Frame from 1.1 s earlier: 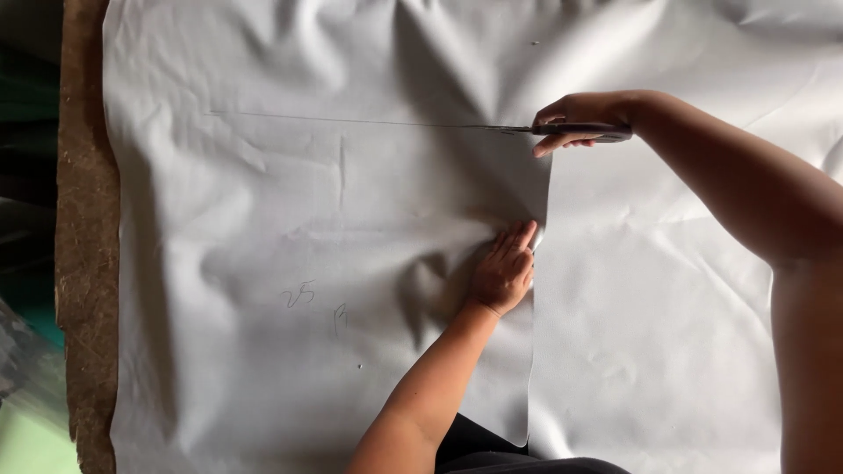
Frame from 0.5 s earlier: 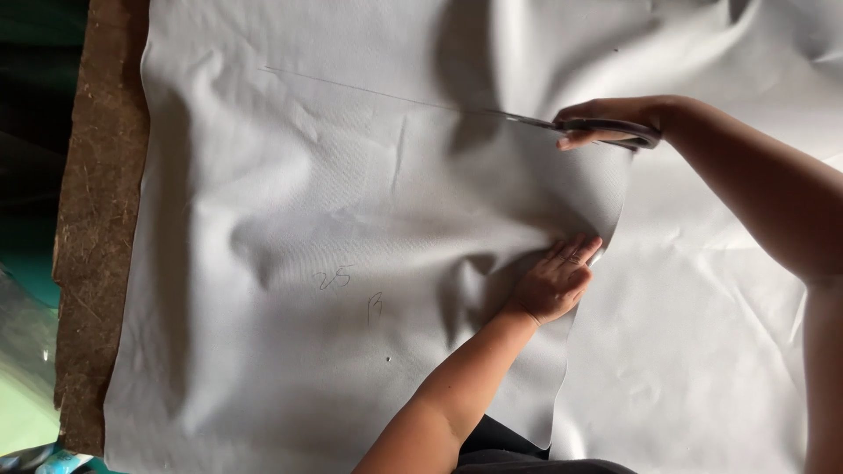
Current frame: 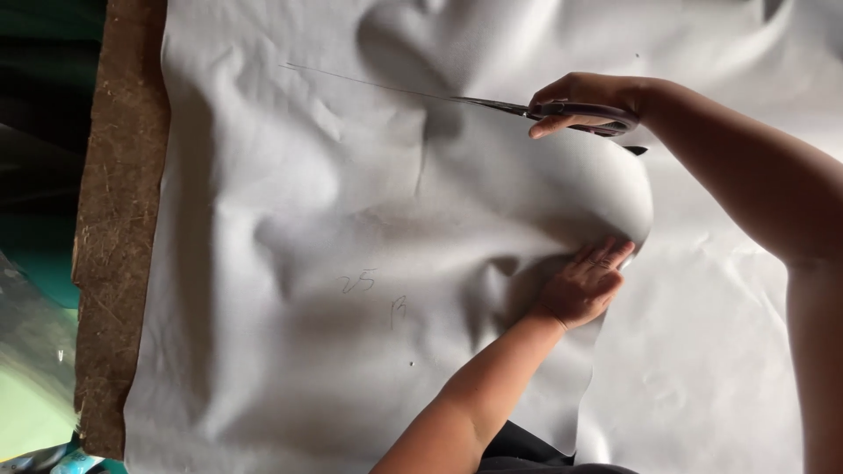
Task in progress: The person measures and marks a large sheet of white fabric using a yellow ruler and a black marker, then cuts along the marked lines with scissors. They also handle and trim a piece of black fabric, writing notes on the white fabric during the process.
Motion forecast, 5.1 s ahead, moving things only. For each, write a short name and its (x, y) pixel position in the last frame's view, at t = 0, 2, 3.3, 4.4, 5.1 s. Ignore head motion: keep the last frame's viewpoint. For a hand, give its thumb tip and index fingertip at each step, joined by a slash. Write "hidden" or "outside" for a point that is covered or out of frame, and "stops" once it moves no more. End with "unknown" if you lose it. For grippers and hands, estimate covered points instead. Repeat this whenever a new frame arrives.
scissors with maroon handles: (560, 113) hidden (703, 395) stops
black fabric piece with white backing: (382, 276) (393, 271) (384, 393) (407, 307) (413, 297)
left hand: (612, 275)/(614, 280) (629, 287)/(639, 260) outside (210, 262)/(174, 255) (208, 219)/(197, 222)

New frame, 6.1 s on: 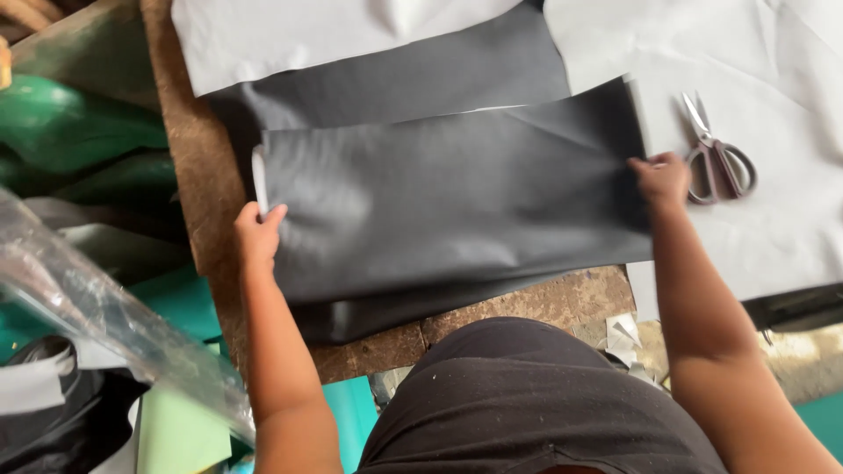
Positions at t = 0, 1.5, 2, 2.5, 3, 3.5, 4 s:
black fabric piece with white backing: (454, 195) (492, 136) (402, 171) (390, 179) (502, 182) (482, 203) (487, 187)
left hand: (284, 207)/(274, 217) (401, 253)/(391, 252) (358, 300)/(342, 309) (306, 315)/(298, 317) (330, 279)/(328, 285) (321, 278)/(307, 276) (482, 219)/(487, 206)
right hand: (630, 158)/(652, 160) (612, 219)/(612, 216) (571, 122)/(576, 116) (511, 86)/(530, 75) (655, 203)/(691, 182) (655, 223)/(679, 210) (701, 178)/(722, 162)

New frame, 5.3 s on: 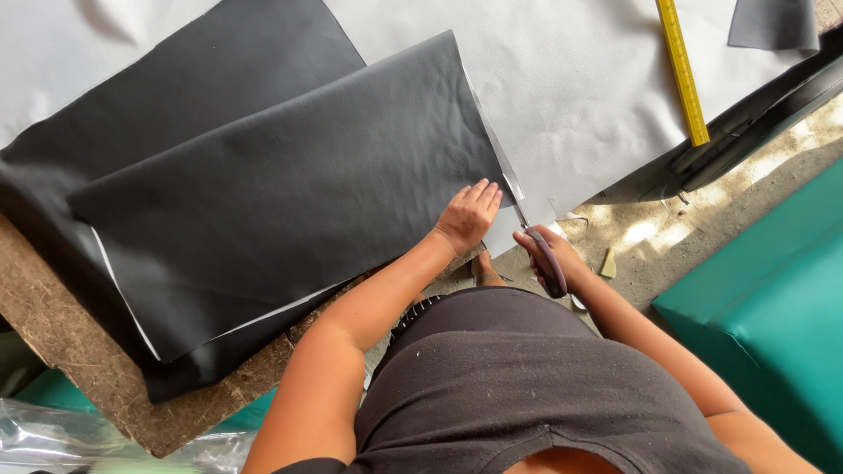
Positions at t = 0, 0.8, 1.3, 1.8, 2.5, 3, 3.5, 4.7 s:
scissors with maroon handles: (537, 248) (539, 237) (538, 225) (538, 206) (550, 161) (618, 97) (324, 207) (324, 207)
black fabric piece with white backing: (296, 198) (314, 206) (314, 212) (322, 216) (350, 212) (373, 213) (416, 71) hidden
large white fabric sheet: (566, 79) (566, 79) (566, 79) (566, 79) (566, 79) (566, 79) (566, 79) outside
left hand: (494, 203)/(501, 193) (509, 223)/(513, 215) (511, 240)/(519, 230) (511, 252)/(523, 241) (540, 252)/(553, 240) (364, 151)/(342, 116) (370, 23)/(344, 55) (430, 154)/(396, 170)
right hand: (513, 233)/(520, 240) (512, 213)/(519, 228) (512, 199)/(522, 216) (508, 184)/(520, 201) (527, 125)/(532, 146) (609, 88)/(631, 79) (543, 82)/(531, 6) outside

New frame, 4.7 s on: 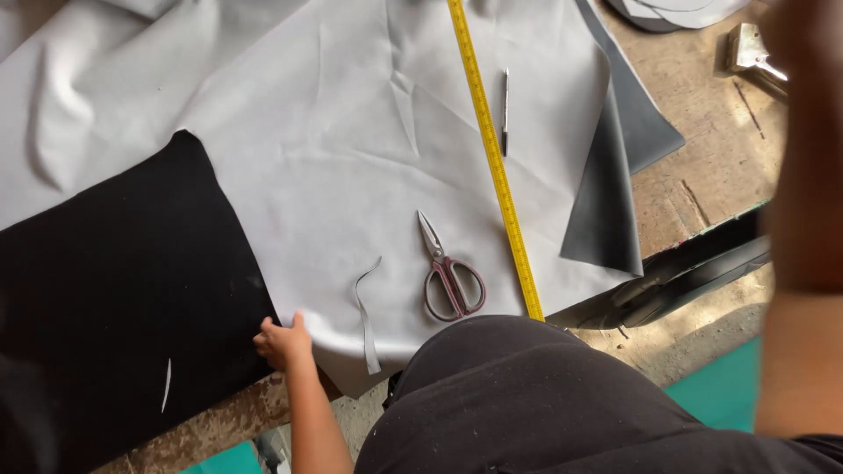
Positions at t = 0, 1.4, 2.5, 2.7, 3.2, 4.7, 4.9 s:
long yellow ruler: (495, 158) (495, 158) (495, 158) (495, 158) (495, 158) (530, 181) (533, 238)
black marker pen: (506, 113) (506, 113) (379, 212) (388, 205) (421, 179) (551, 227) (548, 271)
large white fabric sheet: (382, 158) (404, 198) stops
thin fabric strip: (365, 316) (365, 316) (326, 323) (320, 354) (133, 432) stops
left hand: (298, 309)/(268, 318) (397, 313)/(367, 293) (335, 312)/(319, 299) (296, 330)/(294, 316) (218, 353)/(202, 347) (368, 293)/(355, 278) (335, 326)/(327, 309)
right hand: (719, 43)/(734, 41) (507, 159)/(486, 147) (384, 212)/(385, 217) (392, 207)/(390, 211) (423, 176)/(422, 182) (534, 183)/(554, 193) (542, 233)/(537, 244)

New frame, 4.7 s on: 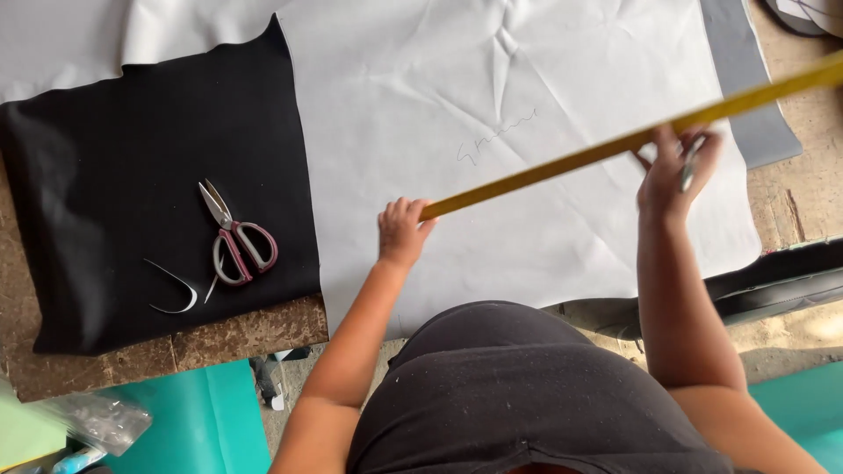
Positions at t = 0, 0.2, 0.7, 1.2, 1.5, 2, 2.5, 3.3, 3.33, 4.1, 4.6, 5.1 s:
long yellow ruler: (632, 141) (608, 205) (587, 214) (584, 217) (606, 207) (631, 201) (617, 204) (550, 73) (540, 71) (595, 6) (587, 20) (487, 94)
black marker pen: (689, 163) (656, 218) (538, 140) (568, 162) (699, 197) (780, 186) (726, 166) (685, 102) (680, 98) (707, 24) (691, 125) (677, 215)
left hand: (437, 221)/(428, 203) (391, 251)/(387, 232) (333, 254)/(327, 248) (349, 260)/(345, 244) (320, 257)/(302, 244) (321, 258)/(300, 251) (319, 256)/(291, 249) (304, 146)/(286, 138) (301, 144)/(284, 136) (299, 136)/(280, 129) (296, 136)/(277, 127) (472, 167)/(464, 134)
right hand: (664, 127)/(685, 139) (647, 186)/(628, 203) (525, 152)/(518, 156) (544, 160)/(538, 166) (681, 181)/(673, 177) (731, 179)/(721, 176) (693, 174)/(690, 177) (669, 93)/(674, 77) (663, 89)/(668, 71) (669, 38)/(667, 39) (660, 40)/(660, 45) (625, 194)/(654, 174)

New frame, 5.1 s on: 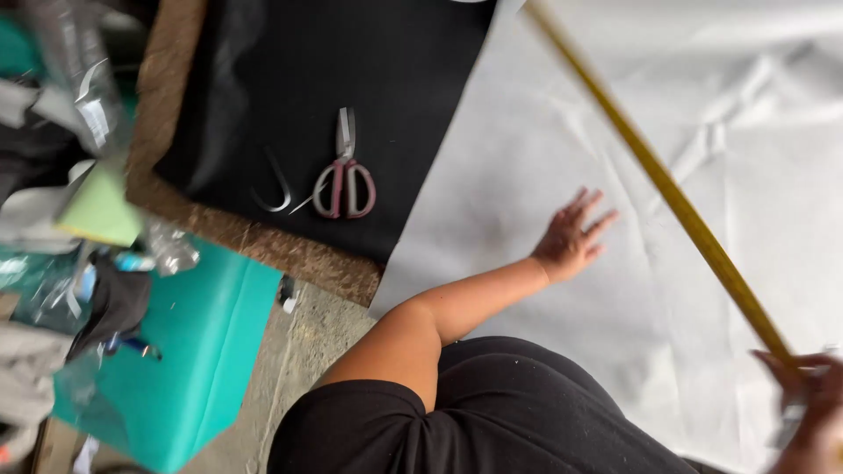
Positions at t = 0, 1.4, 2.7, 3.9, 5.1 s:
long yellow ruler: (665, 187) (725, 383) (788, 294) (805, 336) (801, 360)
black marker pen: (788, 428) outside outside outside outside
left hand: (601, 245)/(618, 215) (720, 410)/(764, 362) (763, 356)/(787, 302) (797, 367)/(823, 308) (800, 371)/(824, 313)
right hand: (741, 366)/(790, 369) outside outside outside outside/(790, 464)

